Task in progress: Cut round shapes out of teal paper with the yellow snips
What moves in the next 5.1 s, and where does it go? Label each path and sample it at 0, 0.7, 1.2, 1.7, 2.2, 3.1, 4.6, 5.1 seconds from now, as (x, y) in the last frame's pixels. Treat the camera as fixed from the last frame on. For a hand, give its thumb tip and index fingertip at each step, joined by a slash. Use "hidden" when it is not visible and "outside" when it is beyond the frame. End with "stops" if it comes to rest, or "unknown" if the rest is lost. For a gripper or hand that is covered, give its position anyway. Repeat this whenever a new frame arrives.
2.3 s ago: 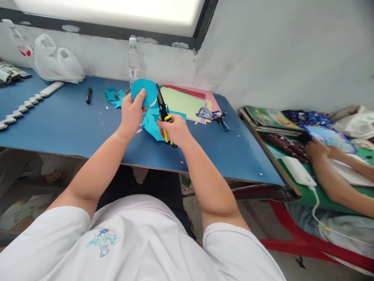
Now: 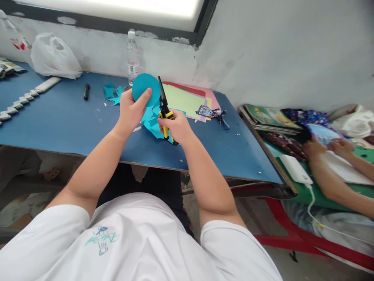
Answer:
teal paper circle: (146, 89) (145, 89) (145, 88) (144, 88) (143, 88) (140, 88) (123, 103) (125, 103)
left hand: (152, 84)/(139, 108) (150, 83)/(139, 106) (146, 80)/(139, 105) (148, 80)/(137, 105) (147, 83)/(136, 105) (141, 82)/(133, 101) (127, 106)/(120, 103) unknown

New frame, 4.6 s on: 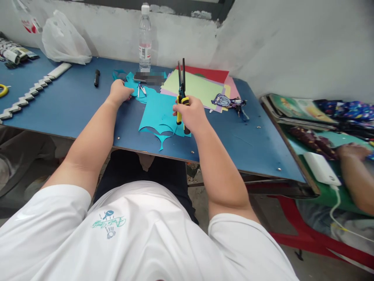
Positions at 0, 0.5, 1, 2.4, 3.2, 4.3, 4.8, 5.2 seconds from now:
yellow and black snips: (182, 96) (181, 95) (180, 95) (198, 91) (198, 92) (168, 105) (172, 101) (173, 101)
teal paper circle: (133, 88) (135, 89) (138, 89) (146, 91) (146, 91) (146, 91) hidden hidden
large teal paper sheet: (161, 113) (161, 113) (161, 113) (179, 110) (176, 108) (136, 34) (151, 20) (154, 18)
right hand: (173, 108)/(176, 104) (173, 107)/(176, 103) (171, 107)/(175, 104) (186, 96)/(190, 98) (184, 95)/(191, 97) (161, 116)/(164, 113) (163, 112)/(166, 108) (166, 112)/(167, 108)

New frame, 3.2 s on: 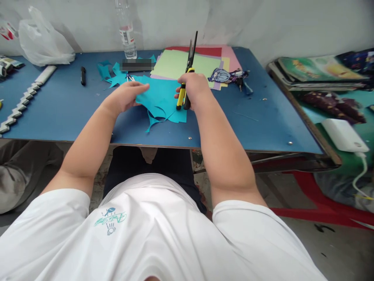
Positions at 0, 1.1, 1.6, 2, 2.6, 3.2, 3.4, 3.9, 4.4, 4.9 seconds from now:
yellow and black snips: (188, 73) (156, 93) (159, 89) (161, 89) (159, 89) (160, 86) (161, 86) stops
large teal paper sheet: (160, 96) (107, 24) (118, 6) (119, 1) (105, 34) (132, 66) (134, 65) (136, 64) (132, 62) (130, 61)
left hand: (152, 86)/(149, 92) (110, 46)/(108, 32) (137, 72)/(134, 50) (140, 72)/(137, 61) (141, 80)/(135, 56) (146, 85)/(140, 58) (146, 85)/(141, 57) (149, 86)/(143, 56) stops
right hand: (174, 80)/(181, 81) (150, 107)/(153, 104) (152, 102)/(155, 98) (155, 102)/(155, 97) (153, 101)/(155, 98) (156, 99)/(157, 95) stops

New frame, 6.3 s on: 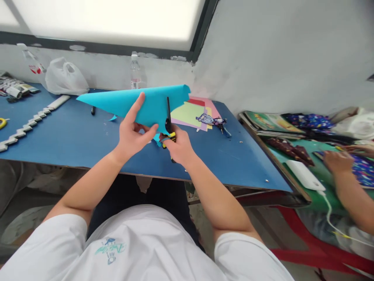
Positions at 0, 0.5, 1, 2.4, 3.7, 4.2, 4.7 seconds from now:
yellow and black snips: (169, 130) (175, 140) (175, 143) (174, 142) (175, 141) (173, 143) (172, 142)
large teal paper sheet: (140, 105) (154, 118) (159, 121) (129, 114) (131, 107) (138, 116) (155, 120)
left hand: (156, 129)/(143, 94) (165, 136)/(165, 122) (166, 146)/(161, 119) (163, 144)/(153, 116) (160, 137)/(152, 112) (166, 144)/(166, 122) (166, 137)/(167, 131)
right hand: (161, 137)/(161, 134) (160, 147)/(162, 144) (162, 148)/(163, 146) stops

